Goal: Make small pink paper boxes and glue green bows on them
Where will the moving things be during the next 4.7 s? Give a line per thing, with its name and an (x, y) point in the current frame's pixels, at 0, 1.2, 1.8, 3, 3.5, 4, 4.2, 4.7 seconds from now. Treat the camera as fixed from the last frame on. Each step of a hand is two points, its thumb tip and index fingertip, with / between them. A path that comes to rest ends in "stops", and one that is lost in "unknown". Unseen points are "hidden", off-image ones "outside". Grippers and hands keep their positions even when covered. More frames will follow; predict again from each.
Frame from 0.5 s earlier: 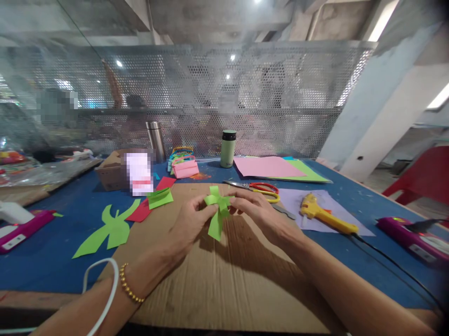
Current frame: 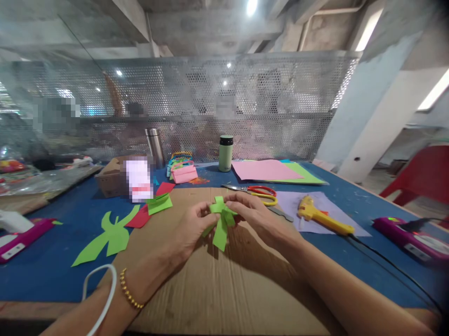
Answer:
green paper bow: (222, 216) (216, 203) (214, 198) (213, 217) stops
pink paper box with handle: (184, 174) (184, 174) (184, 174) hidden hidden (204, 177) (217, 187) (222, 195)
left hand: (226, 215)/(223, 211) (215, 208)/(214, 209) (213, 205)/(209, 206) unknown

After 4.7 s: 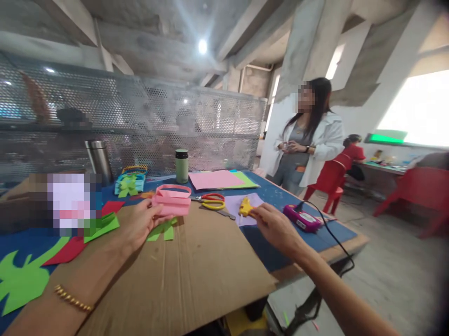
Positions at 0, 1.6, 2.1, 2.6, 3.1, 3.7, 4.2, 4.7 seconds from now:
yellow hot glue gun: (247, 209) (202, 198) (196, 202) (195, 202) (195, 200) (194, 200) (231, 190) (255, 208)
right hand: (255, 216)/(247, 216) (205, 200)/(199, 208) (199, 206)/(196, 213) (200, 205)/(200, 210) (198, 207)/(201, 209) (198, 206)/(200, 210) (233, 195)/(231, 195) (226, 187)/(224, 187)

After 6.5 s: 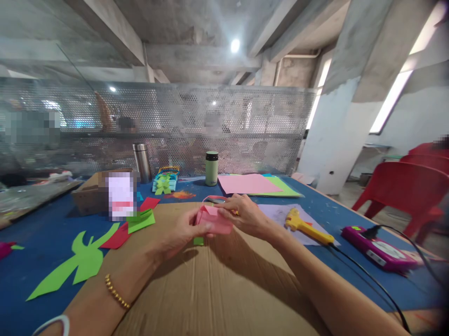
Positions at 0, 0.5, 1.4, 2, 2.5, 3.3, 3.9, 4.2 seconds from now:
green paper bow: (199, 241) (199, 241) (199, 241) (199, 241) (199, 241) (188, 223) (195, 218) (196, 218)
pink paper box with handle: (215, 220) (215, 221) (212, 220) (204, 221) (178, 191) (179, 196) (195, 209) (196, 209)
left hand: (217, 226)/(219, 214) (221, 229)/(221, 216) (219, 228)/(218, 214) (204, 204)/(206, 209) (170, 181)/(174, 183) (172, 187)/(175, 188) (191, 198)/(196, 199) (191, 198)/(195, 201)
right hand: (220, 210)/(214, 214) (220, 209)/(223, 220) (219, 212)/(215, 219) (220, 214)/(202, 206) (215, 214)/(218, 222) (197, 216)/(203, 222) (203, 210)/(209, 219) (206, 209)/(211, 219)

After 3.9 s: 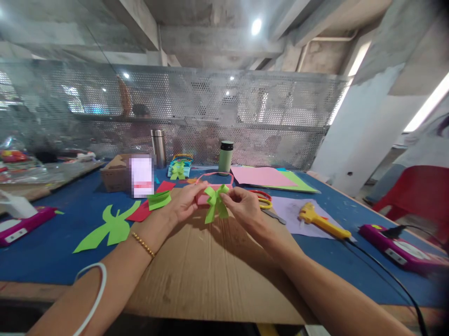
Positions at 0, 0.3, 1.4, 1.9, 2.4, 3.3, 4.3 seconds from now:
right hand: (222, 195)/(227, 203) (224, 194)/(229, 204) (226, 193)/(228, 202) (226, 193)/(230, 203) (227, 194)/(229, 202) (227, 193)/(229, 202) (231, 185)/(228, 189)

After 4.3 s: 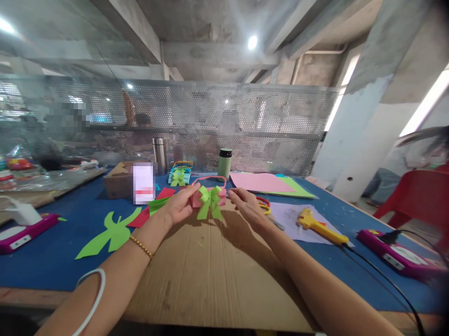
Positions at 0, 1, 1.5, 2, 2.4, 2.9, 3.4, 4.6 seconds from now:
green paper bow: (210, 201) (217, 199) (217, 200) (218, 199) (216, 203) (219, 206) (221, 207) (214, 205)
pink paper box with handle: (209, 196) (218, 195) (217, 196) (218, 196) (216, 197) (219, 200) (222, 203) (214, 199)
left hand: (203, 184)/(208, 187) (211, 198)/(210, 198) (213, 201)/(208, 201) (213, 200)/(210, 201) (212, 202)/(208, 198) (215, 204)/(215, 198) (216, 205)/(216, 201) (205, 194)/(207, 194)
right hand: (229, 191)/(226, 195) (227, 193)/(229, 203) (224, 204)/(225, 203) (225, 203)/(227, 204) (223, 203)/(226, 202) (234, 187)/(227, 201) unknown

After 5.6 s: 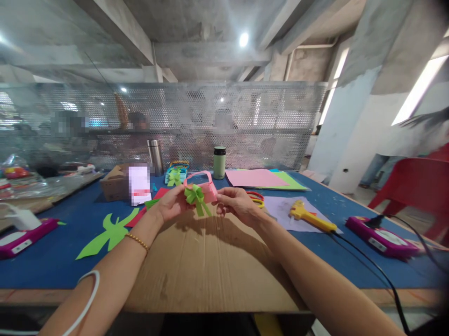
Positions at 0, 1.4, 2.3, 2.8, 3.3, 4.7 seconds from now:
green paper bow: (196, 198) (206, 201) (207, 199) (208, 199) (207, 199) (202, 189)
left hand: (192, 188)/(196, 188) (198, 192)/(201, 193) (199, 189)/(201, 194) (200, 186)/(204, 188) (197, 187)/(197, 192) (193, 177)/(192, 183)
right hand: (215, 196)/(216, 201) (215, 199)/(216, 202) (217, 198)/(216, 199) (217, 198)/(215, 198) (217, 196)/(216, 199) (221, 189)/(221, 198)

